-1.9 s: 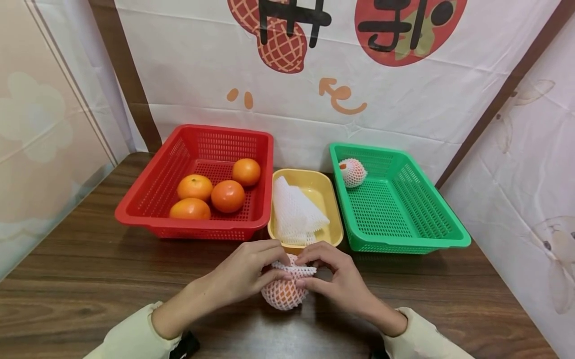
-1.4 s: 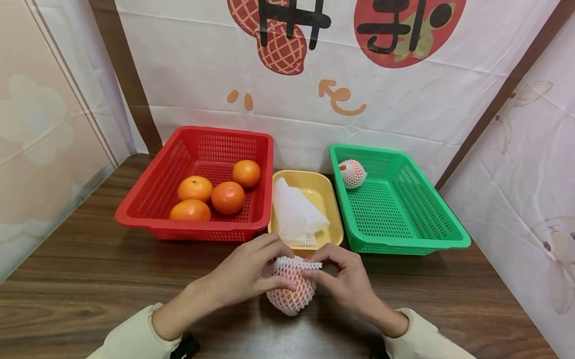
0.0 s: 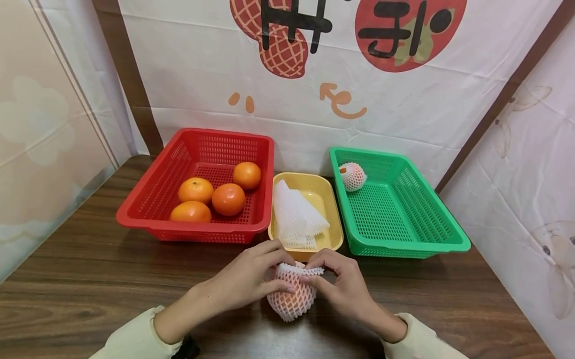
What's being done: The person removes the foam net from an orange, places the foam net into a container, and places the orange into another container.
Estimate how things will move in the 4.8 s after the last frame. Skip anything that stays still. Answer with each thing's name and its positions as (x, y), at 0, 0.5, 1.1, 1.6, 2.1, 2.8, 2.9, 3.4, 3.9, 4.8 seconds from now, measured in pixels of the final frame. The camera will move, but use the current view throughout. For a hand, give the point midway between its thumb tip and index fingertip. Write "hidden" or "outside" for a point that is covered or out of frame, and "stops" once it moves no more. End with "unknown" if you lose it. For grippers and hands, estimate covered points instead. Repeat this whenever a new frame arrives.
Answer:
left hand: (283, 279) (278, 276) (282, 279) (278, 283) (276, 278) (281, 281) (278, 283) (268, 275) (280, 278) (279, 279)

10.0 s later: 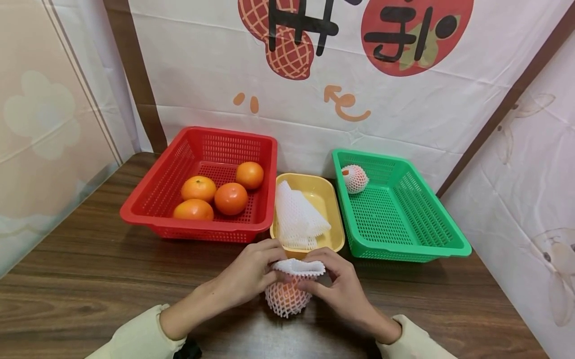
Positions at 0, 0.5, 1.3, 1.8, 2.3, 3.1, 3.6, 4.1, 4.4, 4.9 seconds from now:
left hand: (276, 273) (281, 277) (279, 275) (284, 283) (280, 275) (281, 281) (284, 280) (281, 280) (283, 271) (278, 280)

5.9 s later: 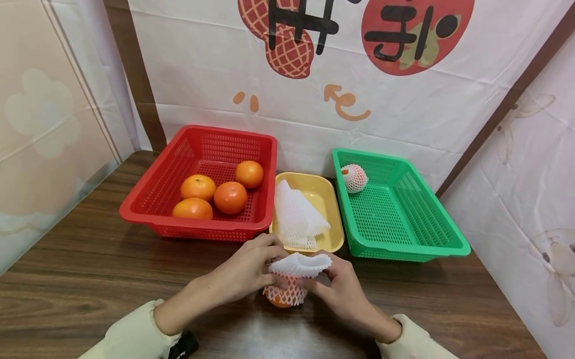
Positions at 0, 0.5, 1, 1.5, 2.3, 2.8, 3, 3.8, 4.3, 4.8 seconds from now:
orange: (285, 289) (283, 290) (282, 291) (284, 290) (282, 291) (283, 292) (282, 291) (273, 292) (274, 291) (278, 286)
white foam net: (294, 273) (294, 273) (295, 272) (297, 271) (298, 272) (296, 273) (295, 272) (305, 280) (301, 267) (305, 254)
right hand: (287, 272) (287, 271) (286, 273) (287, 271) (289, 271) (286, 274) (283, 277) (284, 281) (289, 270) (298, 258)

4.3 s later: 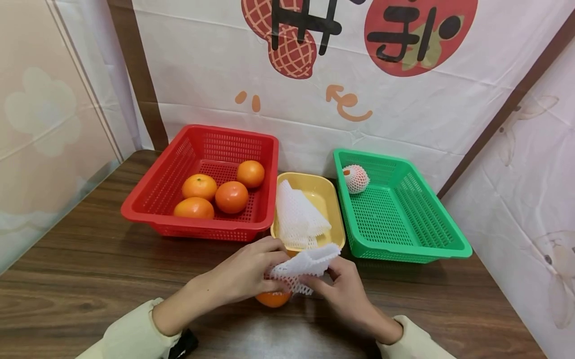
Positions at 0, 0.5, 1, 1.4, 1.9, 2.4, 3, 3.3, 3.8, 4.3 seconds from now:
orange: (275, 291) (280, 286) (280, 282) (283, 282) (282, 284) (282, 285) (283, 278) (282, 255) (255, 185) (237, 141)
white foam net: (302, 267) (307, 254) (324, 227) (327, 202) (319, 190) (322, 188) (316, 202) (315, 203) (323, 205) (323, 205)
left hand: (278, 282) (277, 280) (277, 284) (279, 283) (279, 286) (279, 287) (282, 277) (280, 254) (250, 184) (228, 138)
right hand: (290, 270) (299, 258) (318, 237) (321, 210) (318, 192) (322, 184) (317, 197) (318, 208) (331, 187) (347, 173)

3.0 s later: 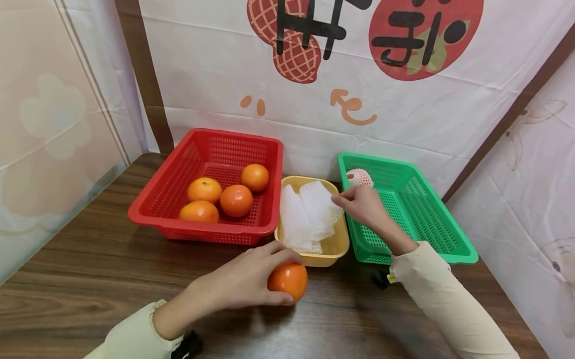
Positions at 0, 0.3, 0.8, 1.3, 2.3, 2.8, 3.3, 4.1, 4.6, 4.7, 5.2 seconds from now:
orange: (288, 282) (288, 259) (263, 190) (244, 146) (219, 156) (218, 169) (223, 169) stops
orange wrapped in foam net: (359, 181) (359, 181) (359, 181) (359, 181) (359, 181) (361, 179) (359, 179) (364, 183) (373, 174) (373, 174) (326, 238)
left hand: (286, 281) (285, 257) (255, 188) (234, 142) (212, 151) (211, 167) (214, 166) (238, 144) (275, 173) (283, 182) (296, 235)
right hand: (321, 201) (322, 212) (336, 191) (352, 177) (350, 172) (348, 174) (342, 178) (349, 179) (358, 170) (358, 170) (315, 235)

